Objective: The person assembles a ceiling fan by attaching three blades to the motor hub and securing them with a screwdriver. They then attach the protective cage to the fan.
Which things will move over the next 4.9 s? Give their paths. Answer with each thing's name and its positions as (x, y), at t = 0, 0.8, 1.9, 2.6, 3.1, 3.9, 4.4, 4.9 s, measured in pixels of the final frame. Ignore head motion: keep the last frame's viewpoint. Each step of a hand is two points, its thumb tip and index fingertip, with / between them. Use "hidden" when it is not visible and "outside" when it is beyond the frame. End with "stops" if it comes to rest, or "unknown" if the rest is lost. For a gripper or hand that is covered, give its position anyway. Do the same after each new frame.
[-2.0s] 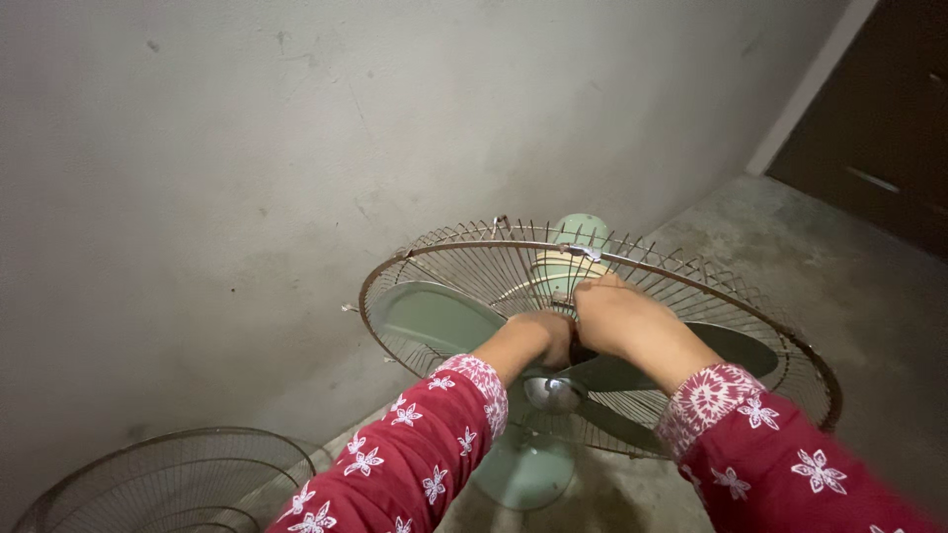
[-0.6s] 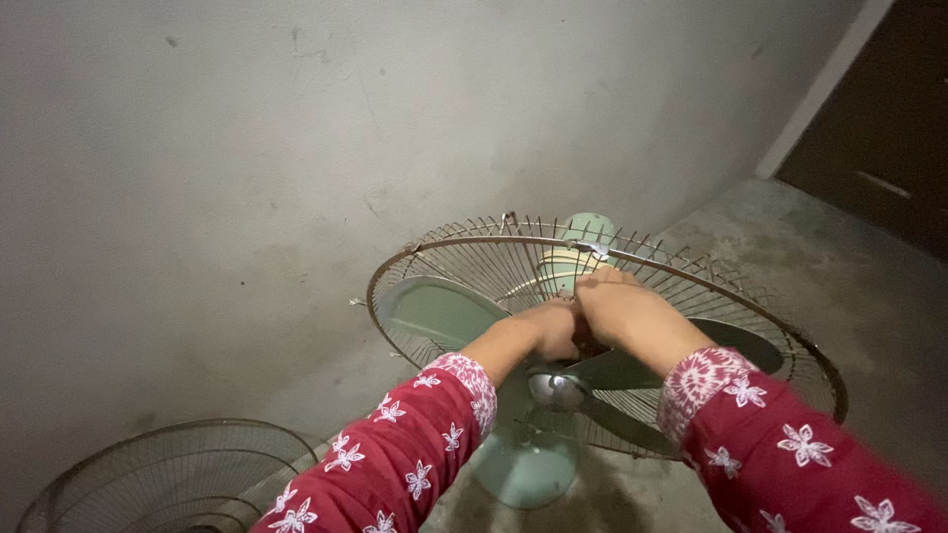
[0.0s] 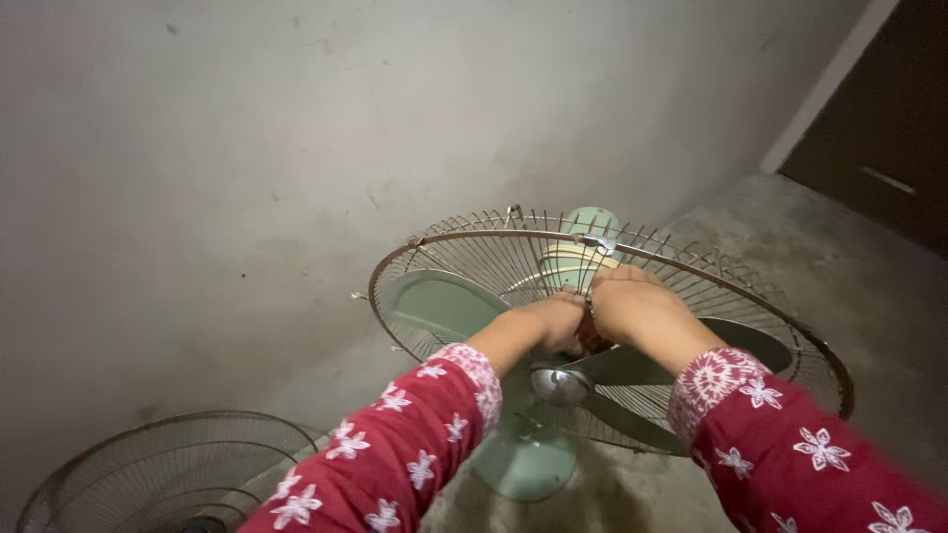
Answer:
red-handled screwdriver: (590, 333) (587, 321) (586, 320) (585, 323) (580, 323) (584, 321) (585, 321) (587, 352)
left hand: (580, 352)/(590, 335) (591, 352)/(585, 330) (600, 348)/(580, 328) (598, 352)/(584, 331) (588, 353)/(585, 335) (588, 349)/(590, 323) (593, 350)/(590, 310) (577, 337)/(575, 318)
right hand: (600, 326)/(597, 295) (587, 320)/(609, 285) (589, 342)/(604, 298) (594, 341)/(600, 317) (597, 331)/(592, 323) (602, 328)/(601, 315) (605, 333)/(597, 310) (598, 354)/(602, 337)

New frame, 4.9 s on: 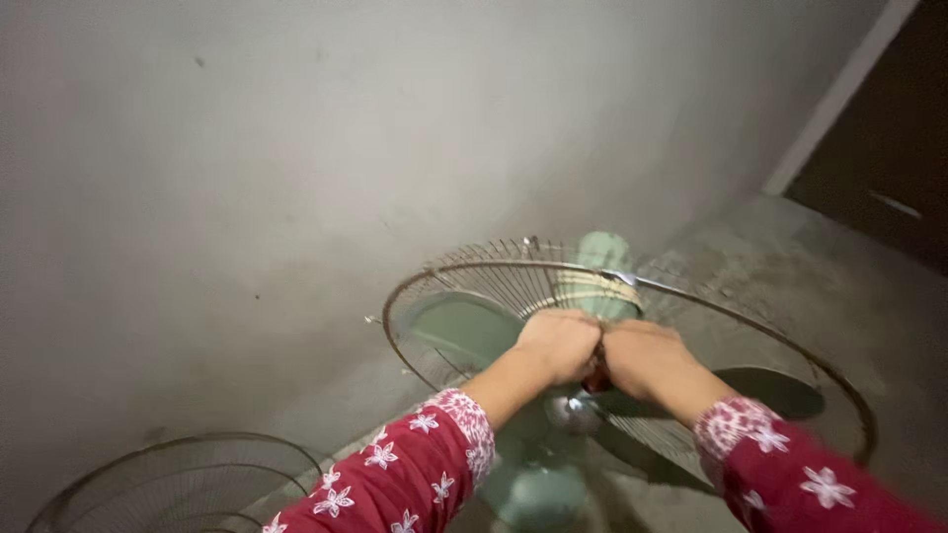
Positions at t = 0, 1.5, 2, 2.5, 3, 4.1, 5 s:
red-handled screwdriver: (597, 373) (638, 334) (795, 411) outside outside outside outside
left hand: (587, 358)/(584, 339) (626, 343)/(627, 333) (782, 421)/(759, 400) outside outside outside outside
right hand: (609, 375)/(612, 358) (631, 350)/(663, 336) (823, 443)/(831, 411) outside outside outside outside

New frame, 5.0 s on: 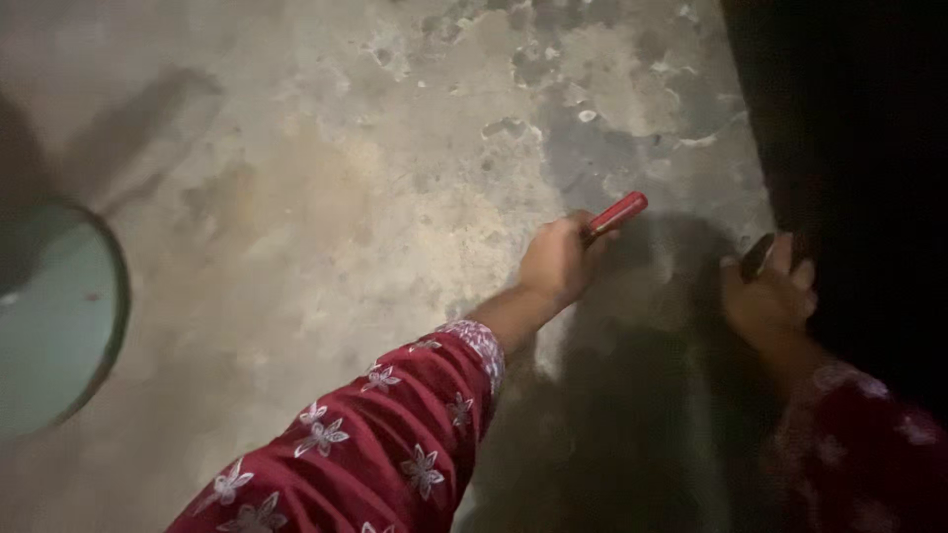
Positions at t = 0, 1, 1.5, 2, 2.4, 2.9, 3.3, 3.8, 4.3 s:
red-handled screwdriver: (613, 216) (636, 195) (386, 228) hidden hidden hidden hidden hidden hidden
left hand: (604, 236)/(593, 232) (628, 215)/(624, 204) (416, 274)/(408, 249) unknown
right hand: (717, 262)/(784, 236) (726, 231)/(737, 235) (458, 270)/(465, 248) unknown

